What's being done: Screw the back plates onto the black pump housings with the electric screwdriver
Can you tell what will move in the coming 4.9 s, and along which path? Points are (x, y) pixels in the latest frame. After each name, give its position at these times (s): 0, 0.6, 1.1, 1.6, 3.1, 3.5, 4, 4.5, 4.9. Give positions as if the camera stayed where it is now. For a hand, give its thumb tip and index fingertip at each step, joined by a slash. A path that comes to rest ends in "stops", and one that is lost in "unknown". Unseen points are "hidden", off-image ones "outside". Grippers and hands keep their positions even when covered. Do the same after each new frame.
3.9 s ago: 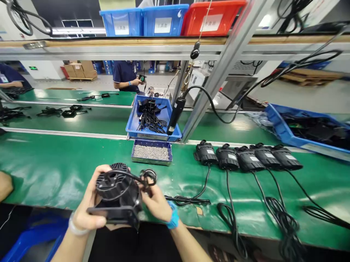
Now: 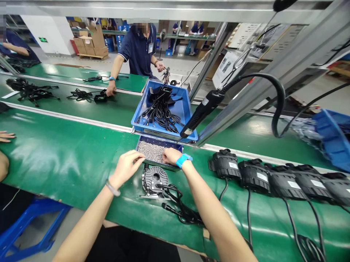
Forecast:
black electric screwdriver: (202, 113) (202, 113) (202, 113) (202, 113) (257, 172) hidden (241, 187) (171, 152) (167, 155)
left hand: (143, 159)/(145, 159) (147, 157)/(148, 159) (150, 153)/(152, 154) (147, 168)/(147, 164) (157, 197)/(155, 174) (157, 199)/(155, 175) (158, 201)/(156, 176) (162, 201)/(160, 175) (163, 204)/(162, 178)
right hand: (159, 158)/(160, 156) (170, 164)/(168, 167) (164, 175)/(161, 176) (176, 181)/(167, 174) unknown

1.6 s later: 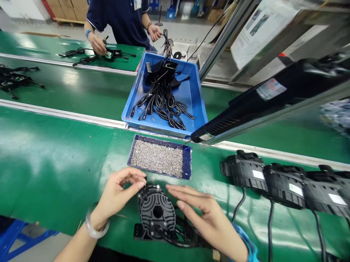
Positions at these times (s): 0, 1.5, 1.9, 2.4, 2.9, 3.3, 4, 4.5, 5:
black pump housing with cable: (157, 213) (153, 199) (154, 198) (155, 201) (157, 199) (159, 201) (165, 203) (165, 206) (158, 199)
left hand: (143, 182)/(143, 177) (156, 215)/(153, 187) (156, 218)/(154, 187) (157, 220)/(155, 190) (162, 218)/(161, 188) (165, 223)/(162, 192) (177, 218)/(166, 200) (178, 219)/(167, 204) (169, 222)/(161, 187)

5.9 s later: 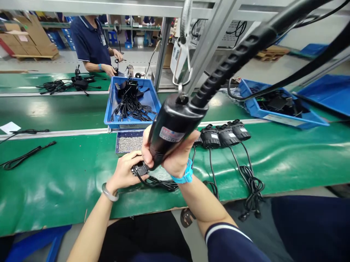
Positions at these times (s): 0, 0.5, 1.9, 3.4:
black pump housing with cable: (140, 169) (141, 166) (173, 133) (206, 134)
black electric screwdriver: (171, 131) (179, 117) (168, 99) (168, 99)
black pump housing with white label: hidden (206, 139) (189, 131) (227, 131)
black pump housing with white label: (210, 137) (210, 137) (210, 137) (277, 140)
left hand: (148, 173)/(147, 160) (148, 174)/(147, 156) (156, 198)/(167, 198) unknown
right hand: (202, 128)/(142, 144) (205, 106)/(154, 118) (168, 139)/(180, 132) (248, 139)/(259, 132)

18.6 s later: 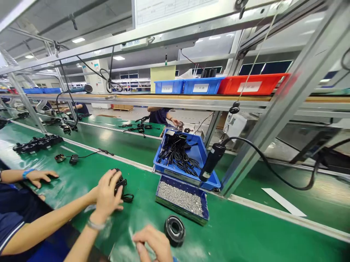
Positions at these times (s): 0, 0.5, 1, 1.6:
black pump housing with cable: (117, 185) (124, 194) (132, 205) (167, 218)

